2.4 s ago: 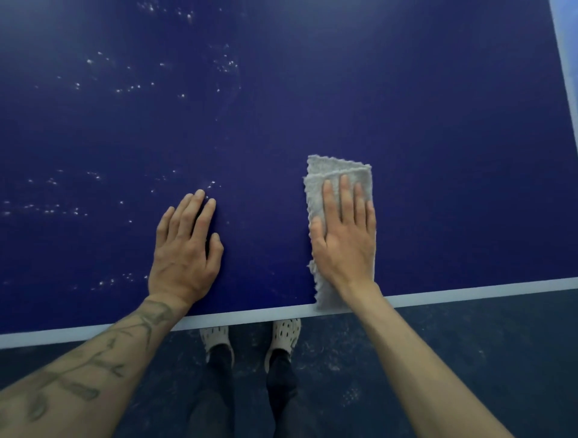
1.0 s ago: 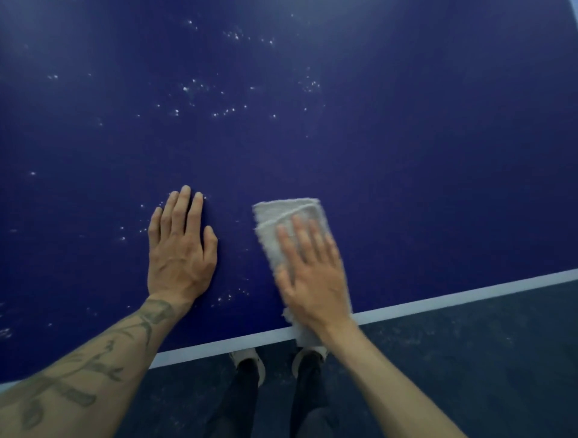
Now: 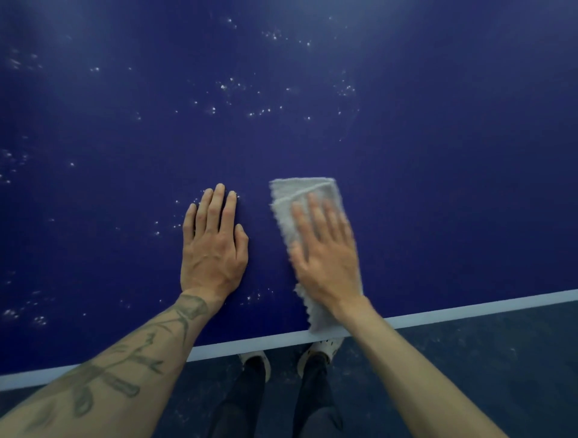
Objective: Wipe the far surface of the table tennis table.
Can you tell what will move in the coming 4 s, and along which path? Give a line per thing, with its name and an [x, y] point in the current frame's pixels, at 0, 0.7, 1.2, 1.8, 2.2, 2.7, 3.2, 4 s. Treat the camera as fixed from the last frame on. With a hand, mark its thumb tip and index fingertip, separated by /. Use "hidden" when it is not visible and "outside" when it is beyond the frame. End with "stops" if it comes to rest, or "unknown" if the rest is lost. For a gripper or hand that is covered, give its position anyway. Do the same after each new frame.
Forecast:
light grey cleaning cloth: [318, 253] [354, 190] [354, 154] [329, 115] [344, 119] [348, 106] [337, 95] [288, 61]
left hand: [234, 225]/[225, 193] [233, 225]/[224, 194] [230, 152]/[217, 122] [231, 135]/[215, 107] [230, 136]/[214, 108] [231, 136]/[215, 108] [231, 136]/[215, 109] [211, 85]/[193, 59]
right hand: [298, 238]/[305, 200] [338, 169]/[357, 139] [338, 136]/[351, 104] [312, 98]/[326, 64] [326, 104]/[335, 72] [328, 90]/[337, 60] [318, 81]/[326, 51] [269, 47]/[272, 12]

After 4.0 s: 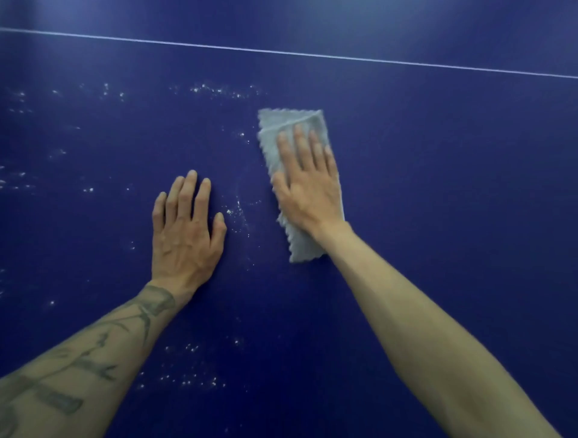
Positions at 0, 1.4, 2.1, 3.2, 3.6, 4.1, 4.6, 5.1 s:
light grey cleaning cloth: [303, 182] [296, 148] [245, 147] [262, 180] [230, 208] [233, 225] [252, 244] [226, 267]
left hand: [215, 213]/[198, 180] [213, 212]/[196, 178] [165, 211]/[147, 178] [165, 212]/[147, 178] [164, 211]/[147, 178] [158, 210]/[147, 178] [155, 214]/[146, 184] [149, 278]/[133, 243]
right hand: [283, 169]/[289, 130] [276, 128]/[295, 94] [222, 136]/[225, 97] [240, 168]/[242, 129] [212, 201]/[208, 159] [214, 216]/[214, 175] [232, 232]/[237, 190] [206, 255]/[208, 212]

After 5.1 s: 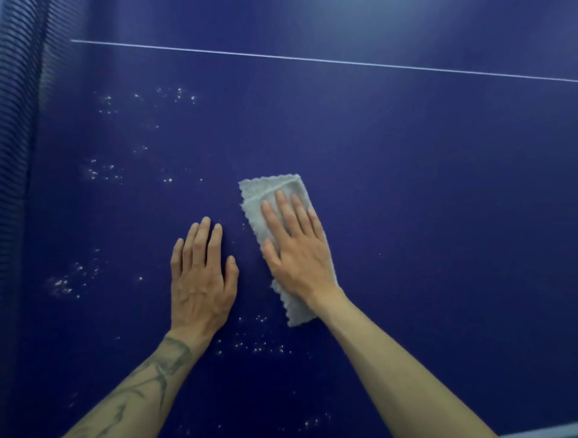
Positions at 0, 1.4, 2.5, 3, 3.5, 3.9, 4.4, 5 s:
light grey cleaning cloth: [289, 247] [329, 232] [284, 291] [278, 320] [289, 347] [338, 368] [333, 405] [308, 405]
left hand: [225, 256]/[209, 226] [228, 262]/[211, 231] [210, 282]/[202, 252] [196, 353]/[188, 316] [196, 355]/[186, 317] [195, 355]/[187, 318] [191, 359]/[187, 321] [163, 392]/[156, 356]
right hand: [271, 237]/[273, 199] [313, 216]/[332, 183] [264, 279]/[275, 239] [257, 306]/[273, 267] [270, 328]/[289, 290] [323, 347]/[345, 311] [315, 386]/[336, 348] [289, 386]/[317, 350]

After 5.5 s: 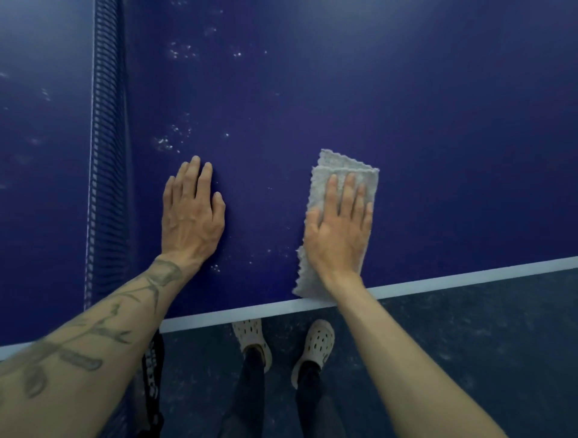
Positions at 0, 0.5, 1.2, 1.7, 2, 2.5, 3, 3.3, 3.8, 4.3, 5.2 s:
light grey cleaning cloth: [336, 226] [309, 204] [248, 165] [251, 140] [298, 123] [294, 100] [293, 75] [237, 62] [230, 31] [225, 10] outside
left hand: [213, 192]/[201, 164] [200, 173]/[191, 145] [200, 172]/[191, 142] [200, 174]/[192, 144] [200, 173]/[192, 144] [188, 115]/[174, 90] [189, 81]/[172, 57] [190, 83]/[174, 59] [190, 85]/[175, 61] [191, 87]/[176, 64] [170, 91]/[154, 72]
right hand: [319, 208]/[343, 175] [293, 188]/[313, 155] [229, 152]/[239, 118] [230, 128]/[241, 92] [278, 107]/[291, 75] [273, 86]/[282, 54] [272, 63]/[279, 31] [213, 49]/[217, 14] [207, 17]/outside outside outside

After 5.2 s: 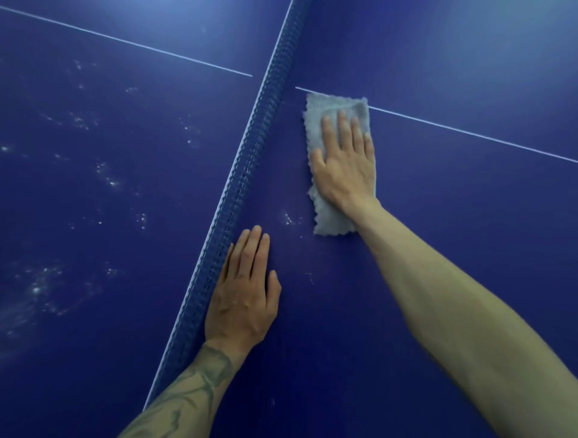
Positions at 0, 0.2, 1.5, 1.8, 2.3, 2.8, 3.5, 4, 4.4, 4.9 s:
light grey cleaning cloth: [340, 164] [301, 162] [318, 195] [299, 261] [295, 290] [297, 319] [284, 301] [272, 355] [293, 401] [262, 425]
left hand: [267, 268]/[258, 234] [266, 268]/[258, 233] [256, 274]/[246, 241] [241, 329]/[232, 293] [241, 332]/[233, 295] [231, 360]/[220, 320] [220, 383]/[210, 343] outside/[187, 406] outside/[188, 406] outside/[176, 428]
right hand: [317, 148]/[329, 114] [270, 148]/[276, 112] [292, 182]/[295, 145] [269, 262]/[254, 224] [267, 288]/[256, 249] [273, 312]/[264, 270] [256, 292]/[255, 247] [245, 341]/[248, 293] [270, 383]/[273, 333] [242, 408]/[240, 359]

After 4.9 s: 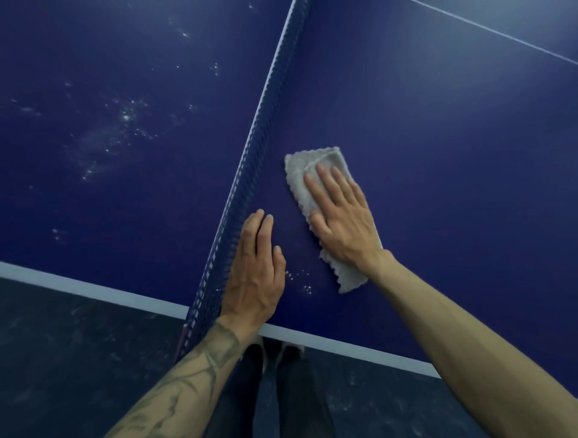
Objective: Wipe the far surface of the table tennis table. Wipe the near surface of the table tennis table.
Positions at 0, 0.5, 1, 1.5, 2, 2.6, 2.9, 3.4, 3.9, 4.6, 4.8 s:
light grey cleaning cloth: [331, 218] [331, 264] [274, 283] [262, 332] [238, 349] outside outside [21, 280] [111, 100] [241, 21] [256, 9]
left hand: [271, 247]/[265, 218] [263, 278]/[257, 251] [261, 327]/[251, 296] [264, 380]/[255, 344] outside outside outside outside [45, 93]/[76, 57] [160, 22]/[177, 4] [185, 13]/outside
right hand: [315, 206]/[313, 170] [311, 256]/[305, 218] [244, 282]/[248, 237] [236, 329]/[239, 287] [240, 354]/[229, 337] outside outside [33, 287]/[29, 239] [115, 107]/[125, 72] [263, 2]/outside outside

